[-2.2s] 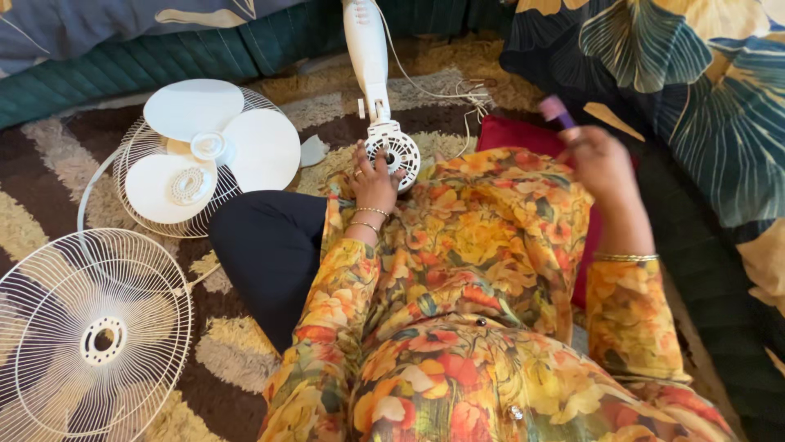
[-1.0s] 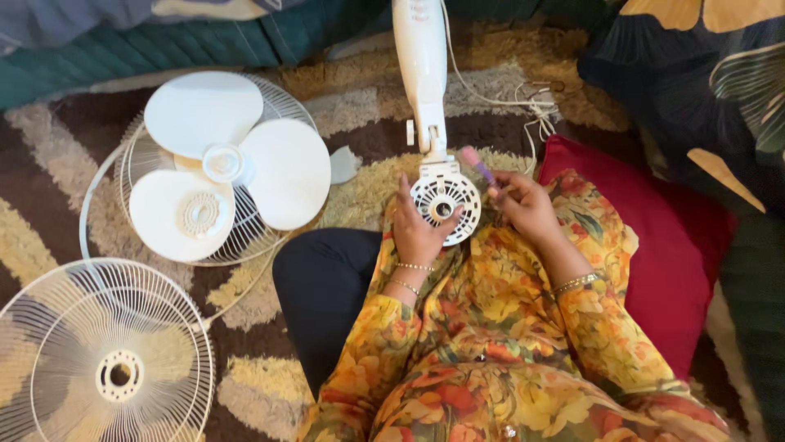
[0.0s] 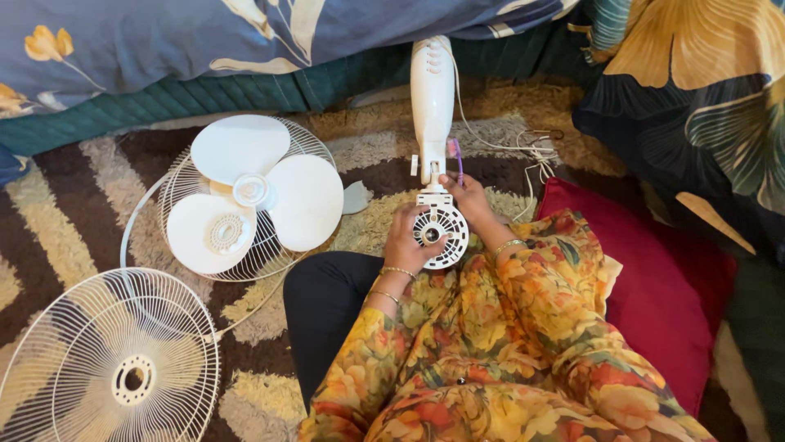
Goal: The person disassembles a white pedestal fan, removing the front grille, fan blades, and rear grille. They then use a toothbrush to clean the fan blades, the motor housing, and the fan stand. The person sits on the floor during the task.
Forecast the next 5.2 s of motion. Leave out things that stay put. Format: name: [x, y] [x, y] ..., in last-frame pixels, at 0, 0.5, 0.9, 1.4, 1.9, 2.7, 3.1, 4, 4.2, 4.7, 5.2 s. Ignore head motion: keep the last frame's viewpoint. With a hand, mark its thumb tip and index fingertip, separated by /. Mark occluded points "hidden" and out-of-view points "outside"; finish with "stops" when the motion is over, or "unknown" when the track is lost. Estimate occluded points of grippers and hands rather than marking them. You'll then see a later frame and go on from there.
white fan stand with motor housing: [433, 150] [440, 151] [446, 156] [446, 162] [445, 166] stops
pink and purple toothbrush: [461, 172] [492, 194] [482, 218] [487, 224] [476, 225] [477, 208] [477, 216] [476, 218] [489, 209] [496, 223] [478, 231]
left hand: [446, 239]/[426, 208] [426, 232]/[421, 196] [434, 237]/[433, 206] [442, 263]/[432, 203] [439, 260]/[430, 205] [435, 259]/[429, 205] [433, 258]/[430, 206] [435, 259]/[431, 207] [434, 260]/[430, 208] [434, 256]/[428, 209] [434, 236]/[423, 200]
right hand: [444, 179]/[440, 177] [490, 202]/[489, 194] [488, 224]/[490, 216] [500, 227]/[496, 220] [479, 232]/[479, 224] [476, 218]/[480, 213] [481, 222]/[484, 216] [492, 223]/[487, 215] [491, 217]/[493, 209] [500, 228]/[500, 221] [490, 232]/[487, 222]

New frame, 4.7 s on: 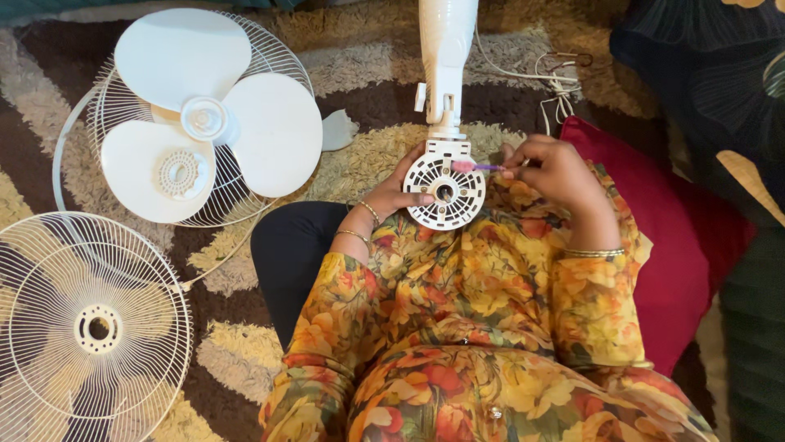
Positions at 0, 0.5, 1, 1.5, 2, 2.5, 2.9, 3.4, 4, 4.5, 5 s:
pink and purple toothbrush: [503, 168] [482, 179] [466, 169] [468, 167] [477, 161] [500, 147] [515, 139] [506, 148] [515, 140] [498, 149] [510, 142]
left hand: [429, 204]/[425, 146] [430, 183]/[419, 137] [432, 181]/[431, 167] [418, 167]/[420, 157] [418, 162]/[420, 160] [432, 176]/[412, 160] [433, 177]/[424, 138] [418, 157]/[427, 140] [414, 154]/[431, 139] [406, 150]/[432, 134] [408, 157]/[440, 134]
right hand: [507, 175]/[507, 166] [495, 181]/[493, 169] [477, 174]/[478, 165] [504, 175]/[511, 149] [511, 176]/[504, 154] [505, 145]/[503, 142] [525, 136]/[525, 136] [517, 139]/[517, 139] [525, 138]/[528, 137] [510, 140]/[512, 141] [518, 133]/[518, 136]

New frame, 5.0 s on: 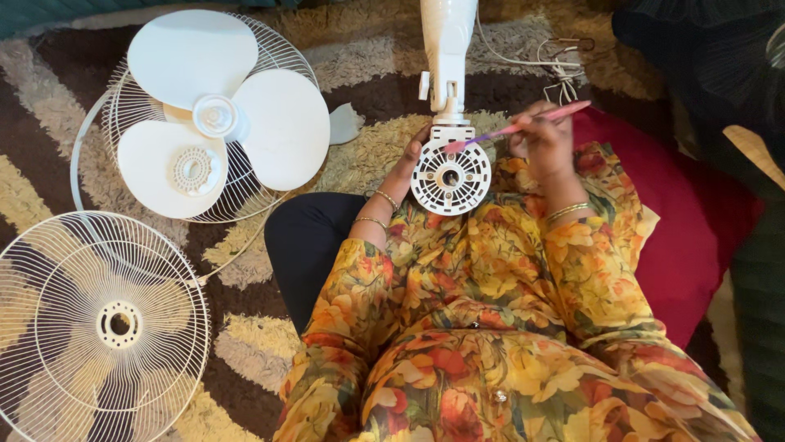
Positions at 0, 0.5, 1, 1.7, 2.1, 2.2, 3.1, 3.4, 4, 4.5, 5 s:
pink and purple toothbrush: [515, 128] [541, 123] [527, 129] [556, 120] [558, 123] [536, 133] [518, 144] [506, 155] [519, 151] [516, 148] [531, 130]
left hand: [415, 147]/[446, 124] [408, 154]/[438, 122] [412, 151]/[436, 124] [440, 159]/[435, 122] stops
right hand: [523, 118]/[523, 121] [545, 115]/[547, 118] [539, 120]/[542, 118] [564, 114]/[566, 110] [566, 120]/[567, 115] [555, 128]/[552, 124] [529, 134]/[522, 134] [518, 145]/[510, 146] [529, 143]/[521, 144] [526, 143]/[519, 141] [544, 123]/[542, 125]

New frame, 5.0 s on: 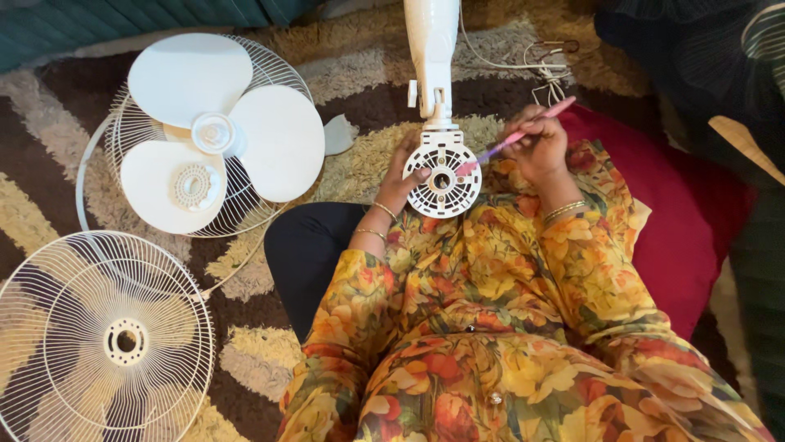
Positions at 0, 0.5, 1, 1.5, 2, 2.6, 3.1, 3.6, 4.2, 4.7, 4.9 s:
pink and purple toothbrush: [515, 136] [516, 136] [522, 129] [492, 134] [483, 139] [474, 143] [472, 151] [473, 150] [476, 145] [498, 131] [477, 145]
left hand: [426, 170]/[417, 131] [461, 183]/[418, 133] [462, 180]/[413, 133] [455, 181]/[414, 138] [450, 183]/[404, 141] [407, 182]/[398, 126] [376, 152]/[409, 128] [377, 149]/[413, 131] [382, 150]/[417, 132] stops
right hand: [527, 129]/[525, 131] [530, 128]/[529, 124] [531, 123]/[531, 120] [506, 123]/[505, 123] [490, 132]/[489, 134] [481, 138]/[480, 139] [478, 139]/[480, 143] [479, 142]/[477, 145] [487, 136]/[487, 138] [503, 125]/[503, 127] [495, 131]/[494, 131]

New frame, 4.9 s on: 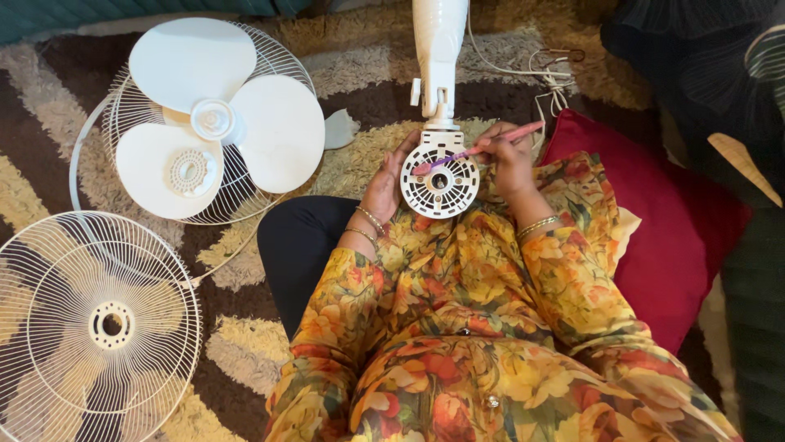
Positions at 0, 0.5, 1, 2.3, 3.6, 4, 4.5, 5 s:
white fan stand with motor housing: [438, 86] [437, 87] [436, 87] [429, 78] [448, 126] [368, 132] [394, 34] [366, 58]
pink and purple toothbrush: [477, 150] [507, 136] [497, 142] [510, 124] [503, 153] [507, 151] [503, 139] [516, 99]
left hand: [386, 154]/[419, 134] [386, 155]/[417, 134] [397, 162]/[418, 132] [449, 109]/[398, 91] [470, 177]/[416, 143] [420, 174]/[366, 148] [433, 91]/[382, 63] [412, 105]/[366, 86]
right hand: [496, 136]/[495, 137] [515, 131]/[516, 131] [515, 130]/[516, 130] [496, 118]/[515, 98] [484, 142]/[490, 128] [491, 138]/[507, 123] [490, 135]/[494, 121] [533, 97]/[515, 87]

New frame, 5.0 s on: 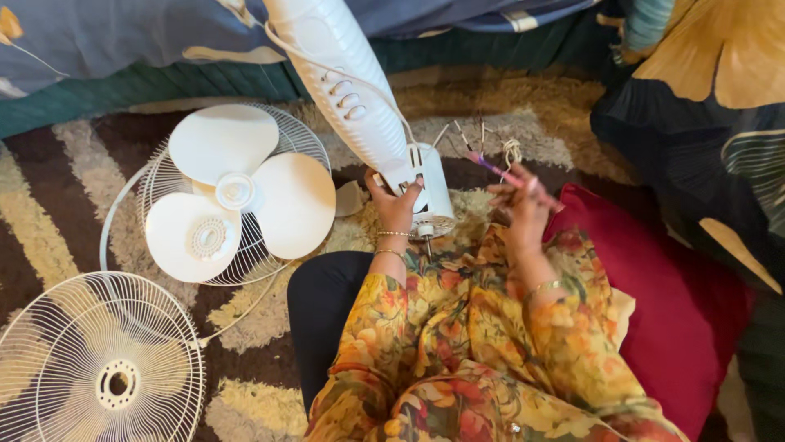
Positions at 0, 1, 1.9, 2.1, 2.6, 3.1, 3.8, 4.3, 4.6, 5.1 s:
white fan stand with motor housing: [380, 141] [421, 151] [419, 150] [418, 150] [418, 150] [407, 152] [409, 154] [407, 153] [392, 150] [361, 144]
pink and purple toothbrush: [513, 179] [491, 174] [493, 172] [494, 177] [495, 190] [467, 190] [466, 195] [466, 195] [478, 190] [494, 198]
left hand: [420, 181]/[380, 163] [439, 197]/[405, 161] [440, 196]/[406, 161] [438, 196]/[403, 160] [437, 196]/[408, 164] [413, 186]/[393, 164] [392, 182]/[401, 167] [388, 183]/[398, 168] [376, 178]/[387, 163] [369, 179]/[378, 162]
right hand: [528, 179]/[511, 169] [495, 174]/[485, 170] [501, 173]/[493, 172] [503, 175]/[496, 173] [508, 181]/[504, 181] [482, 191]/[468, 185] [474, 197]/[466, 188] [476, 196]/[467, 190] [489, 188]/[481, 183] [500, 202]/[495, 195]

